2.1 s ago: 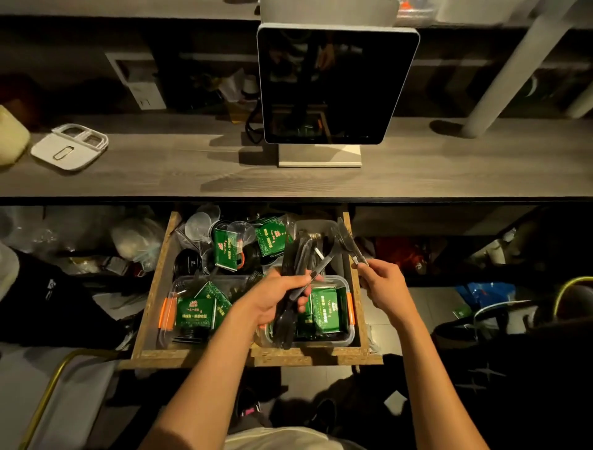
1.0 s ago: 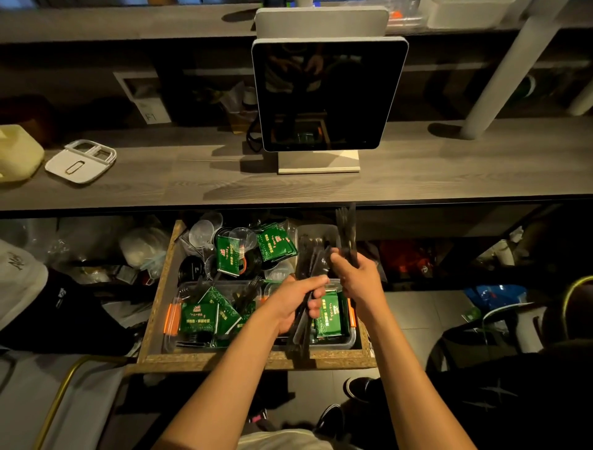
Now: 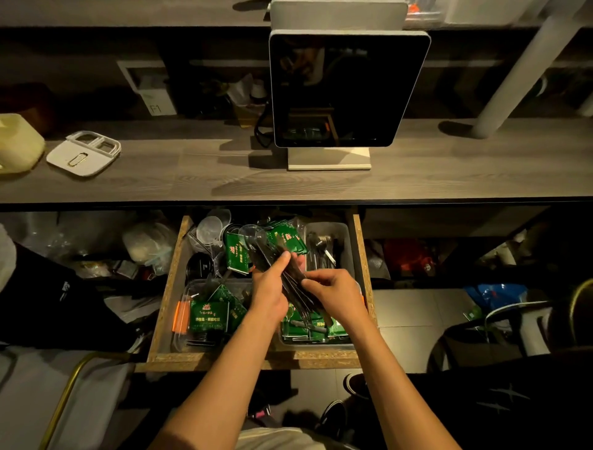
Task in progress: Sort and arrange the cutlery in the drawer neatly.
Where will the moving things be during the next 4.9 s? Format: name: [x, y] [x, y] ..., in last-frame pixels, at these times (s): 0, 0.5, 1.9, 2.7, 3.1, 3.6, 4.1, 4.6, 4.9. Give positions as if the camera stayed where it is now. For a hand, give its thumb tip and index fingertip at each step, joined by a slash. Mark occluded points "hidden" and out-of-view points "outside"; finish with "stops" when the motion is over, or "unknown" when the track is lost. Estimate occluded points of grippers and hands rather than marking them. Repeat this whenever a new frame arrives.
bundle of dark plastic cutlery: [288, 280] [286, 261] [214, 305] [243, 280] [281, 290] [313, 296] [333, 285] [336, 262] [332, 249]
dark plastic fork and knife: hidden hidden hidden [299, 250] [302, 271] [321, 296] hidden hidden hidden
left hand: [290, 256]/[293, 255] [293, 250]/[291, 248] [224, 286]/[223, 292] [250, 264]/[251, 265] [294, 276]/[300, 279] [329, 296]/[326, 296] [352, 268]/[351, 278] [347, 238]/[348, 245] [340, 226]/[345, 238]
right hand: [303, 280]/[298, 272] [307, 272]/[295, 271] [258, 284]/[265, 285] [307, 234]/[311, 224] [305, 252]/[319, 231] [336, 241]/[332, 242] [365, 246]/[361, 236] [347, 257]/[333, 263] [330, 241]/[325, 239]

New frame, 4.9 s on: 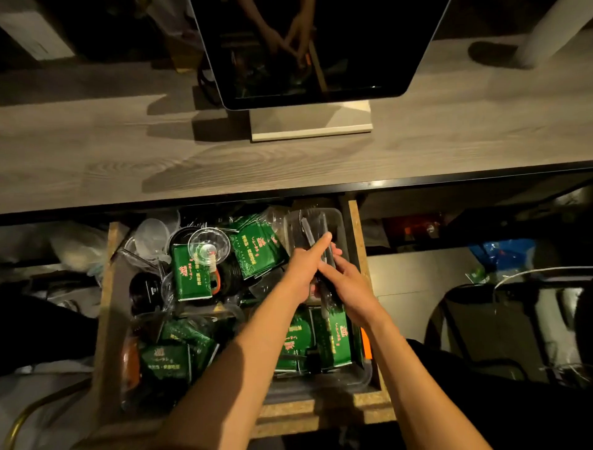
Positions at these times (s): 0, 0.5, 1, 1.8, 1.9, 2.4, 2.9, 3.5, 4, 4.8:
bundle of dark plastic cutlery: [321, 260] [316, 241] [306, 254] stops
bunch of dark plastic forks and knives: hidden hidden hidden hidden hidden [191, 360] [88, 397] [84, 418] [101, 392] [64, 360]
left hand: [331, 235]/[339, 250] [304, 228]/[307, 246] [262, 279]/[284, 272] [163, 372]/[177, 360] [164, 371]/[179, 364] [127, 380]/[145, 381] [88, 377]/[113, 370] [93, 397]/[113, 385] [106, 362]/[121, 366] [75, 358]/[90, 360]
right hand: [317, 261]/[309, 255] [315, 251]/[327, 240] [303, 286]/[304, 272] [215, 369]/[219, 357] [209, 382]/[218, 364] [201, 373]/[198, 375] [168, 391]/[163, 393] [164, 388]/[159, 385] [121, 338]/[117, 329] [127, 328]/[130, 331]

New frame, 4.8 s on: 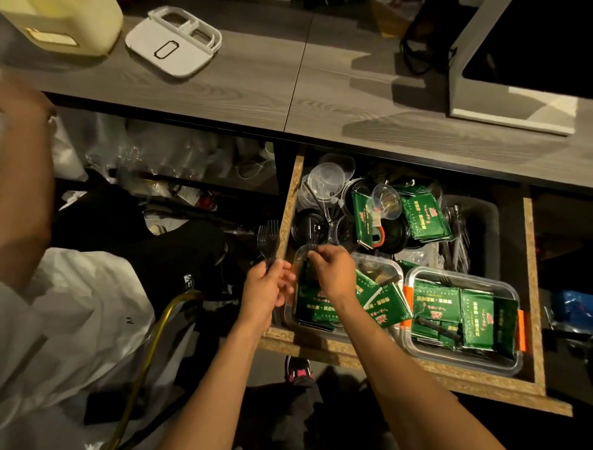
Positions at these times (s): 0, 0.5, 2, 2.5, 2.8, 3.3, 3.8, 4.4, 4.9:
bunch of dark plastic forks and knives: [270, 260] [340, 262] [282, 241] [279, 242] [304, 234] [328, 250] [273, 253] [321, 251] [331, 262]
left hand: [280, 261]/[289, 267] [344, 258]/[358, 259] [294, 242]/[301, 252] [286, 241]/[295, 246] [315, 229]/[326, 233] [338, 257]/[338, 263] [288, 253]/[289, 252] [341, 244]/[335, 248] [341, 257]/[342, 264]
right hand: [311, 251]/[309, 255] [365, 238]/[360, 244] [307, 249]/[321, 245] [321, 239]/[322, 253] [371, 240]/[361, 242] [375, 252]/[367, 250] [314, 262]/[328, 265] [372, 234]/[365, 228] [394, 270]/[394, 263]

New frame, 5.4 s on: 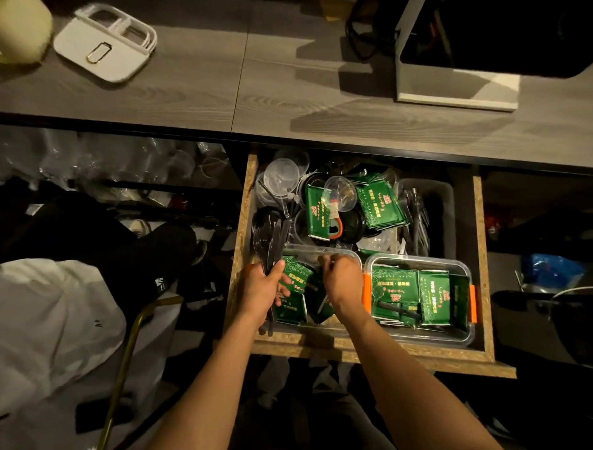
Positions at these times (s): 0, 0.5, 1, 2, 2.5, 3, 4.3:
bunch of dark plastic forks and knives: [272, 264] [293, 265] [322, 260] [362, 264] [365, 275] [370, 275] [371, 262]
dark plastic utensil: [399, 310] [399, 310] [400, 311] [401, 314] [401, 320] [444, 286] hidden
left hand: [281, 261]/[282, 266] [305, 263]/[306, 264] [331, 261]/[336, 262] [375, 252]/[370, 267] [378, 264]/[376, 273] [382, 264]/[388, 275] [382, 248]/[379, 262]
right hand: [321, 258]/[323, 266] [354, 271]/[370, 259] [394, 258]/[398, 250] [403, 318]/[404, 303] [403, 321]/[400, 311] [443, 283]/[436, 288] [413, 272]/[390, 272]

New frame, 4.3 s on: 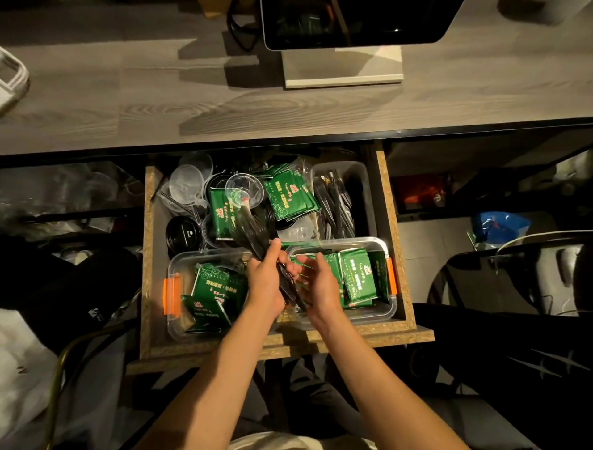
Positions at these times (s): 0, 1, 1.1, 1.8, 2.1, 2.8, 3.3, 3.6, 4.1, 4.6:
bunch of dark plastic forks and knives: [269, 255] [293, 267] [300, 271] [239, 280] [247, 287] [260, 287] [289, 267] [309, 248] [330, 196] [338, 186]
left hand: [279, 239]/[276, 254] [304, 250]/[304, 253] [315, 255]/[314, 261] [252, 266]/[249, 273] [260, 274]/[258, 281] [272, 276]/[272, 288] [300, 259]/[297, 261] [324, 234]/[308, 245] [350, 191]/[339, 194] [361, 167]/[351, 162]
right hand: [319, 256]/[296, 260] [335, 237]/[329, 237] [326, 240]/[321, 240] [291, 285]/[288, 297] [292, 286]/[293, 296] [322, 281]/[313, 289] [341, 246]/[330, 246] [332, 239]/[330, 235] [353, 204]/[349, 194] [404, 195]/[379, 190]

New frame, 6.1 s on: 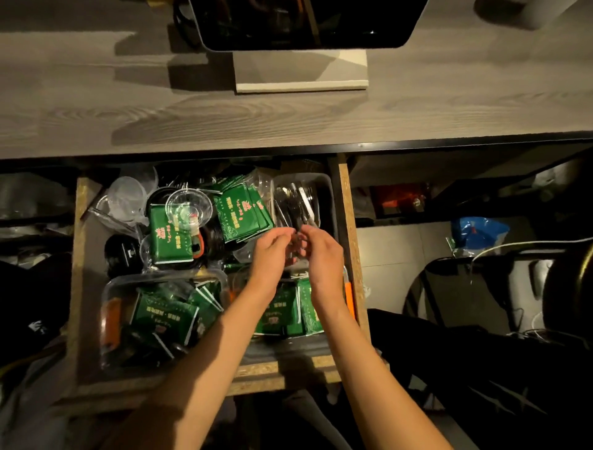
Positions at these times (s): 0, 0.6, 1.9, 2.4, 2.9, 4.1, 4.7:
dark plastic knife: hidden hidden hidden [135, 300] [100, 317] [94, 304] [117, 307]
small bunch of plastic utensils: hidden hidden hidden hidden hidden [187, 285] [145, 316]
left hand: [287, 236]/[298, 233] [154, 330]/[163, 326] [92, 317]/[114, 326] [144, 304]/[166, 299] [111, 313]/[135, 306] [99, 318]/[130, 309] [125, 315]/[147, 311]
right hand: [310, 231]/[295, 229] [202, 317]/[195, 315] [166, 299]/[154, 306] [186, 311]/[173, 309] [188, 304]/[209, 297] [177, 295]/[186, 304] [155, 318]/[149, 327]

